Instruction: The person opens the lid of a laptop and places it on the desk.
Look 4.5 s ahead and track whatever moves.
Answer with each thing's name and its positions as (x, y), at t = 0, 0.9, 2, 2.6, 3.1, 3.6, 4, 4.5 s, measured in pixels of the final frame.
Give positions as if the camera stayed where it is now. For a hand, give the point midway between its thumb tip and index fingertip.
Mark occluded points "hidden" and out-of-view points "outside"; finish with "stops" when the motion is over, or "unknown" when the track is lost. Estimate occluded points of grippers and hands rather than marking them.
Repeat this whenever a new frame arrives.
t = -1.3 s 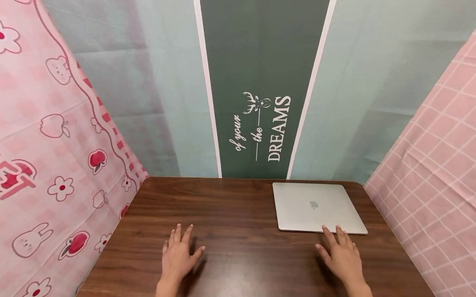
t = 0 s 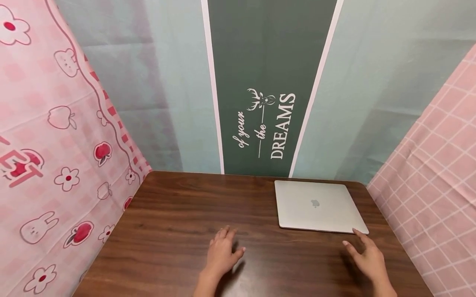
silver laptop: (319, 205) (319, 205) (316, 205) (316, 205) (316, 206) (314, 210) (312, 211) (311, 213)
left hand: (245, 242) (274, 231) (290, 222) (289, 218) (289, 224) (286, 227) (282, 229) (282, 232)
right hand: (358, 239) (373, 232) (361, 225) (361, 225) (360, 227) (359, 231) (357, 233) (355, 237)

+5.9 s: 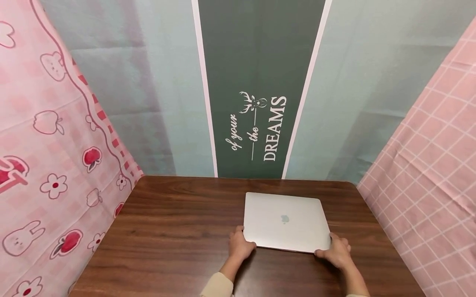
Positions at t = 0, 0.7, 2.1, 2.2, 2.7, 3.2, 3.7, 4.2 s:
silver laptop: (286, 222) (275, 223) (253, 223) (252, 223) (251, 223) (253, 227) (252, 231) (252, 231)
left hand: (253, 239) (241, 242) (218, 244) (217, 244) (216, 246) (215, 250) (214, 255) (214, 255)
right hand: (331, 247) (320, 248) (298, 247) (298, 248) (297, 247) (298, 252) (300, 257) (299, 256)

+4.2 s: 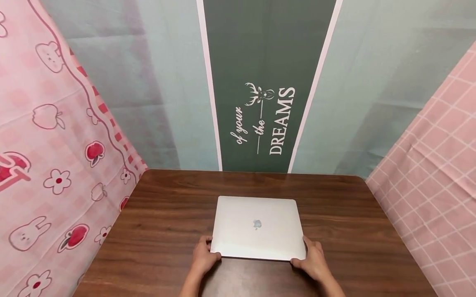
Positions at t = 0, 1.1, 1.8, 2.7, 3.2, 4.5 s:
right hand: (305, 253) (264, 249) (260, 255) (255, 254) (255, 251) (260, 244)

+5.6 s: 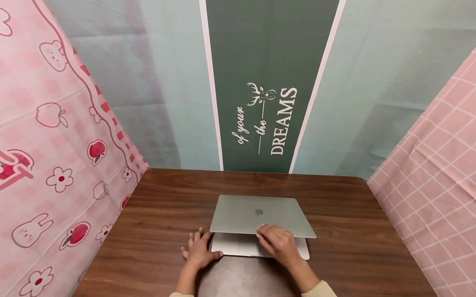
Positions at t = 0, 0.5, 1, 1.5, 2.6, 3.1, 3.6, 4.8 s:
silver laptop: (260, 222) (258, 220) (255, 221) (255, 221) (259, 218) (260, 213) (260, 212) (261, 209)
right hand: (263, 236) (263, 230) (263, 224) (262, 217) (263, 190) (262, 175) (262, 170) (268, 159)

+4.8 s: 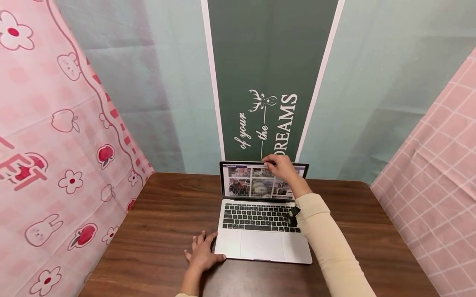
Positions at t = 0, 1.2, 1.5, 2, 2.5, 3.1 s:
right hand: (269, 163) (305, 161) (305, 161) (304, 160) (305, 161) (305, 165)

